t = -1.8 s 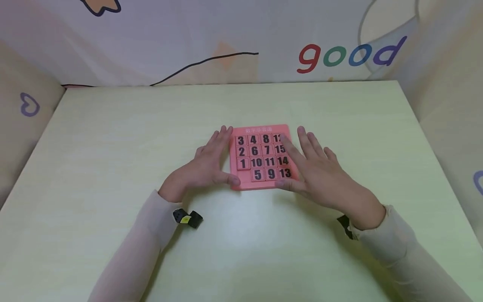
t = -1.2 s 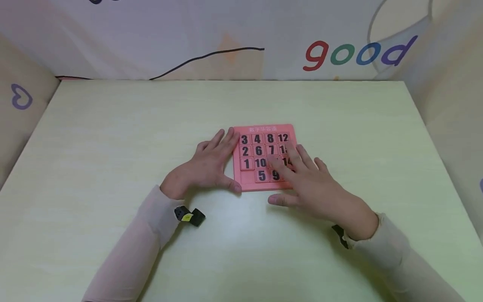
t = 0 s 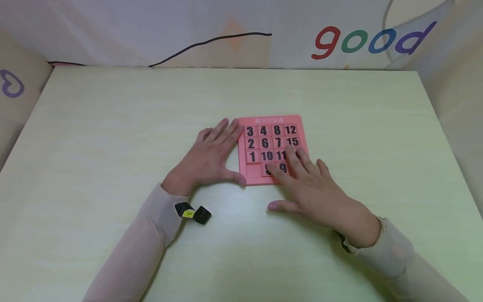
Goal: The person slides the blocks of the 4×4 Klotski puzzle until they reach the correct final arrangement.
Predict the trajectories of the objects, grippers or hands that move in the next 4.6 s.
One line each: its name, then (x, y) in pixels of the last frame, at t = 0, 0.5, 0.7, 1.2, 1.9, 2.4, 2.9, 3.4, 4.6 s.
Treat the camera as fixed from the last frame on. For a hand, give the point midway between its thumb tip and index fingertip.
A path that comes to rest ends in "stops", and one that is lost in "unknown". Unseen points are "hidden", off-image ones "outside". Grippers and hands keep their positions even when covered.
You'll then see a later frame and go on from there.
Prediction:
pink number 5 tile: (268, 169) (266, 170) (262, 169) (253, 169) stops
pink number 9 tile: (283, 169) (283, 169) (283, 169) (282, 169) (282, 170) (268, 170) stops
right hand: (270, 184) (265, 185) (261, 185) (256, 183) (276, 186) (264, 187) (270, 183) (301, 169) (292, 175)

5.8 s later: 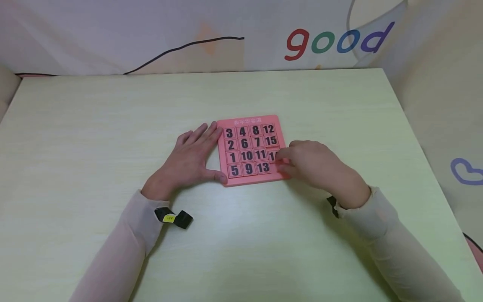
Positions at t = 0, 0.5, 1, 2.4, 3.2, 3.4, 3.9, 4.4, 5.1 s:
pink number 14 tile: (275, 156) (277, 166) stops
pink number 12 tile: (269, 129) (269, 129) (269, 129) (269, 129) (272, 142) stops
pink number 8 tile: (256, 130) (256, 130) (256, 130) (256, 130) (256, 130) (256, 130) (256, 130) (257, 131) (269, 130)
right hand: (278, 165) (279, 167) (278, 147) (274, 131) (276, 142) (275, 143) (275, 139) (258, 129) (269, 131)

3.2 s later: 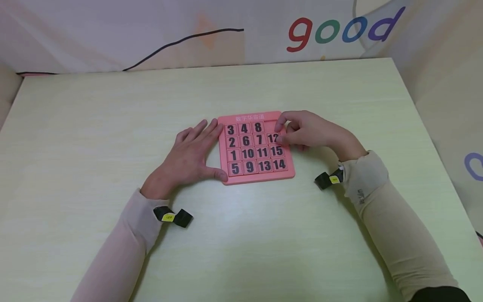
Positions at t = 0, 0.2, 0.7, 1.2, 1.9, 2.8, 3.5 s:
pink number 8 tile: (258, 128) (258, 128) (258, 128) (258, 127) (271, 126) hidden hidden
pink number 4 tile: (244, 128) (244, 128) (244, 128) (244, 128) (244, 128) (244, 129) (258, 128)
right hand: (278, 138) (277, 140) (277, 135) (260, 125) (271, 127) (247, 129) (261, 128)

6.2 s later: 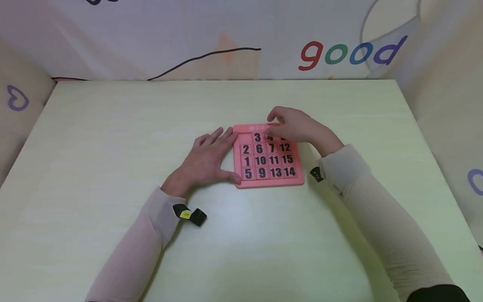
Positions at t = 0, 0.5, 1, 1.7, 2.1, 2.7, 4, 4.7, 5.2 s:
pink number 9 tile: (262, 173) (262, 173) (262, 173) (262, 173) (262, 173) (262, 173) (261, 172) (247, 173) (247, 173)
pink number 2 tile: (246, 149) (246, 149) (246, 150) (245, 137) stops
pink number 1 tile: (247, 161) (247, 161) (247, 161) (247, 161) (246, 158) (245, 148) stops
right hand: (269, 129) (282, 127) (255, 165) (252, 168) (250, 174) (249, 172) (262, 188) (271, 180) (271, 186)

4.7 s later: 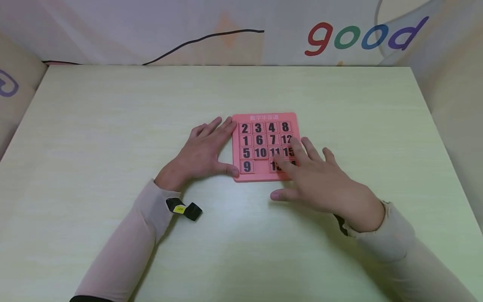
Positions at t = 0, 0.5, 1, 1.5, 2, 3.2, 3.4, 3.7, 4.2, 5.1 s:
pink number 13 tile: (276, 166) (272, 167) (262, 167) stops
pink number 14 tile: hidden (290, 166) (290, 166) (290, 167) (277, 167) stops
pink number 15 tile: (288, 152) (288, 152) (288, 152) (288, 152) hidden (289, 160) (290, 166) stops
pink number 12 tile: (287, 139) (287, 139) (287, 139) (287, 139) (287, 139) (287, 139) (287, 139) (287, 139) (288, 141) (289, 152)
right hand: (272, 175) (271, 181) (258, 186) (281, 178) (272, 178) (292, 174) (292, 179) (291, 157) (286, 155) (283, 139)

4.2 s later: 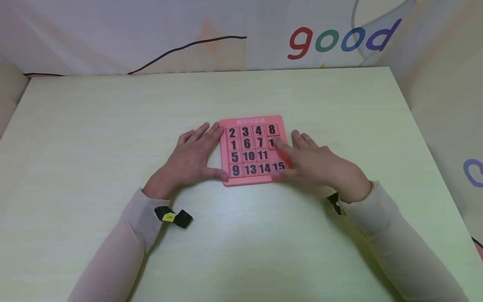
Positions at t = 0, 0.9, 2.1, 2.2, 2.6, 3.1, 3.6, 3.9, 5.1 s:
pink number 12 tile: (275, 143) (277, 154) hidden hidden hidden hidden hidden hidden hidden
pink number 8 tile: (272, 129) (271, 130) (274, 141) (274, 141) hidden hidden hidden hidden hidden
pink number 4 tile: (259, 131) (259, 131) (272, 130) (272, 130) hidden hidden hidden (270, 128) (270, 128)
pink number 3 tile: (245, 132) (245, 132) (245, 132) (245, 132) (245, 132) (258, 130) stops
pink number 2 tile: (232, 133) (232, 133) (232, 133) (232, 133) (232, 133) (232, 133) (245, 131) stops
pink number 1 tile: (233, 145) (233, 145) (233, 145) (233, 145) (233, 145) (233, 145) (233, 145) (233, 144) (231, 131)
right hand: (273, 157) (270, 141) (269, 144) (269, 142) (249, 146) (247, 143) (246, 147) (238, 154) (240, 164)

